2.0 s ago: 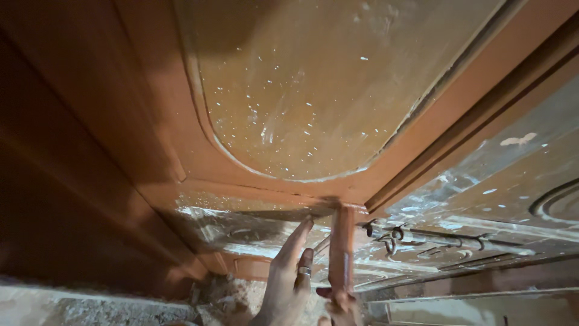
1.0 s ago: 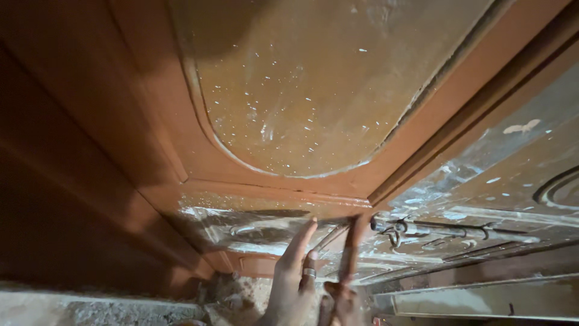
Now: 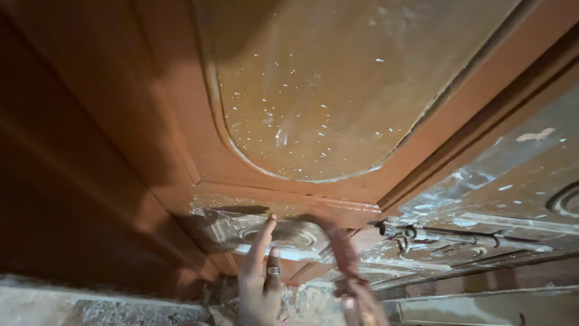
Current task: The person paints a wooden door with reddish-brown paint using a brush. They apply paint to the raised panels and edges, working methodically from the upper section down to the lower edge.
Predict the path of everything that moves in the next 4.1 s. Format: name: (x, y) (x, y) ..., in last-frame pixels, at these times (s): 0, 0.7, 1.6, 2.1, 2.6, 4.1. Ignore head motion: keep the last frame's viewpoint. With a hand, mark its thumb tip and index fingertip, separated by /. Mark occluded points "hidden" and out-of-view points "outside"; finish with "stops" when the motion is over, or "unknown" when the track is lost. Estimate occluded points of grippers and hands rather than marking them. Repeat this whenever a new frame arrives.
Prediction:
paint-covered flat paintbrush: (347, 264) (342, 278) (346, 276) (339, 273) (326, 271) (309, 252)
left hand: (275, 248)/(270, 220) (273, 245)/(268, 217) (267, 256)/(260, 227) (271, 253)/(265, 225) (269, 254)/(265, 225) (245, 259)/(235, 230)
right hand: (355, 279)/(341, 277) (344, 287)/(331, 288) (354, 288)/(338, 288) (353, 287)/(341, 281) (347, 293)/(337, 301) (341, 287)/(328, 286)

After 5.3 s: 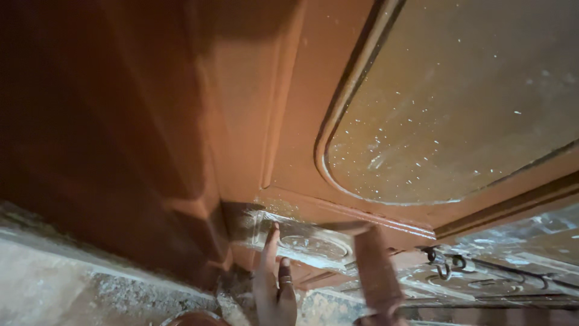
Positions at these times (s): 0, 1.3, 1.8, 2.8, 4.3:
paint-covered flat paintbrush: (380, 285) (335, 260) (290, 256) (309, 251) (355, 266)
left hand: (280, 258)/(273, 230) (238, 252)/(228, 226) (232, 254)/(223, 225) (226, 259)/(216, 231) (256, 252)/(250, 227)
right hand: (382, 286)/(369, 277) (350, 276)/(342, 260) (312, 286)/(311, 273) (303, 285)/(303, 276) (341, 283)/(332, 279)

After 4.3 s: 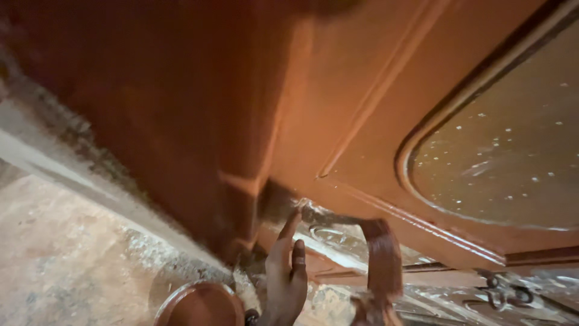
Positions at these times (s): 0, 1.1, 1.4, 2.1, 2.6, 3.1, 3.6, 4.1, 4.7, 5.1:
paint-covered flat paintbrush: (385, 272) (388, 268) (409, 293) (413, 289) (382, 282) (329, 261) (314, 253) (318, 257) (342, 265) (357, 268)
left hand: (300, 241)/(296, 214) (334, 257)/(331, 230) (330, 261)/(332, 229) (345, 264)/(338, 234) (328, 263)/(320, 232) (306, 259)/(299, 225) (289, 267)/(281, 226) (282, 248)/(283, 210) (272, 246)/(272, 211) (269, 244)/(270, 212)
right hand: (368, 286)/(358, 280) (416, 306)/(403, 294) outside/(427, 307) outside/(420, 307) (411, 325)/(396, 305) (366, 312)/(353, 293) (338, 303)/(331, 283) (337, 305)/(332, 285) (341, 309)/(338, 288) (358, 311)/(354, 289)

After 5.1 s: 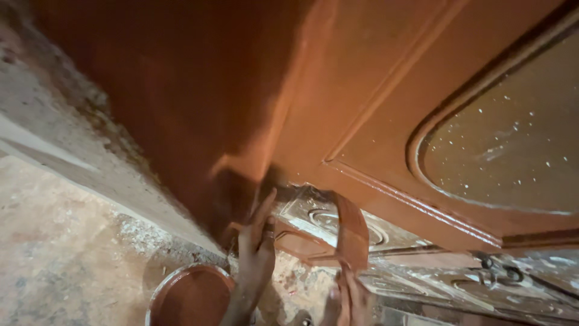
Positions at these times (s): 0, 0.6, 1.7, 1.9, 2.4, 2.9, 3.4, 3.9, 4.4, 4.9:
paint-covered flat paintbrush: (353, 249) (321, 250) (317, 241) (312, 234) (308, 233) (304, 236) (356, 248) (381, 268) (416, 289) (430, 306)
left hand: (271, 226)/(272, 194) (276, 222)/(277, 196) (286, 220)/(289, 195) (291, 221)/(292, 196) (292, 222)/(293, 197) (292, 227)/(295, 197) (295, 220)/(295, 194) (308, 234)/(311, 201) (332, 245)/(334, 219) (375, 259)/(371, 231)
right hand: (354, 289)/(349, 268) (340, 291)/(330, 271) (323, 279)/(321, 262) (318, 269)/(316, 254) (315, 267)/(312, 254) (315, 265)/(311, 256) (340, 271)/(335, 260) (360, 281)/(353, 268) (398, 301)/(389, 284) (419, 323)/(408, 304)

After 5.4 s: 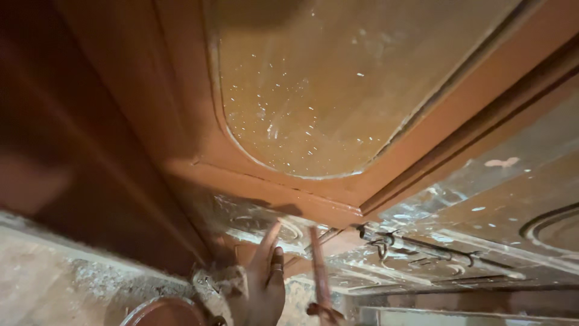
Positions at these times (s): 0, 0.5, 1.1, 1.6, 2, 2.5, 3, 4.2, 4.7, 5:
paint-covered flat paintbrush: (321, 281) (326, 251) (368, 250) (405, 253) (448, 240) (394, 255) (370, 243) (412, 240) (384, 253) (312, 240)
left hand: (279, 250)/(277, 225) (291, 253)/(287, 222) (275, 250)/(274, 215) (284, 238)/(288, 198) (282, 225)/(287, 184) (295, 223)/(304, 181) (313, 207)/(317, 170) (298, 214)/(303, 178) (279, 215)/(287, 180) (271, 215)/(277, 182)
right hand: (327, 301)/(319, 285) (341, 294)/(334, 274) (364, 295)/(360, 272) (421, 298)/(409, 274) outside/(454, 289) (413, 316)/(398, 288) (382, 270)/(373, 247) (396, 269)/(385, 247) (361, 266)/(354, 245) (307, 266)/(306, 250)

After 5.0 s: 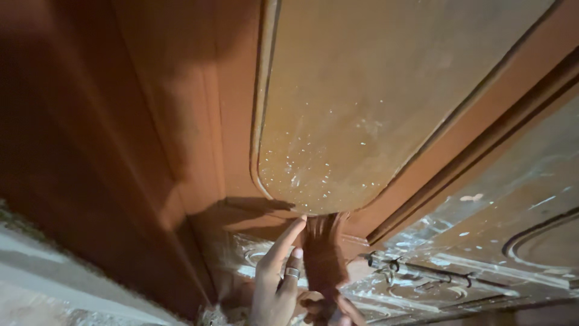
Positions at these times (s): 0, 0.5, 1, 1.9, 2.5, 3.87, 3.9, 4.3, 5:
paint-covered flat paintbrush: (327, 270) (316, 270) (332, 271) (393, 238) (394, 257) (491, 199) (476, 205) outside (523, 221)
left hand: (299, 249)/(302, 221) (289, 251)/(293, 224) (302, 248)/(307, 219) (333, 239)/(335, 209) (360, 230)/(366, 193) (390, 217)/(396, 171) (389, 218)/(396, 172) (399, 213)/(411, 167) (452, 189)/(478, 128)
right hand: (325, 295)/(321, 280) (312, 294)/(311, 279) (330, 294)/(328, 277) (400, 294)/(401, 270) (422, 307)/(420, 275) (524, 295)/(504, 261) (519, 294)/(492, 262) outside/(560, 284) outside/(574, 256)

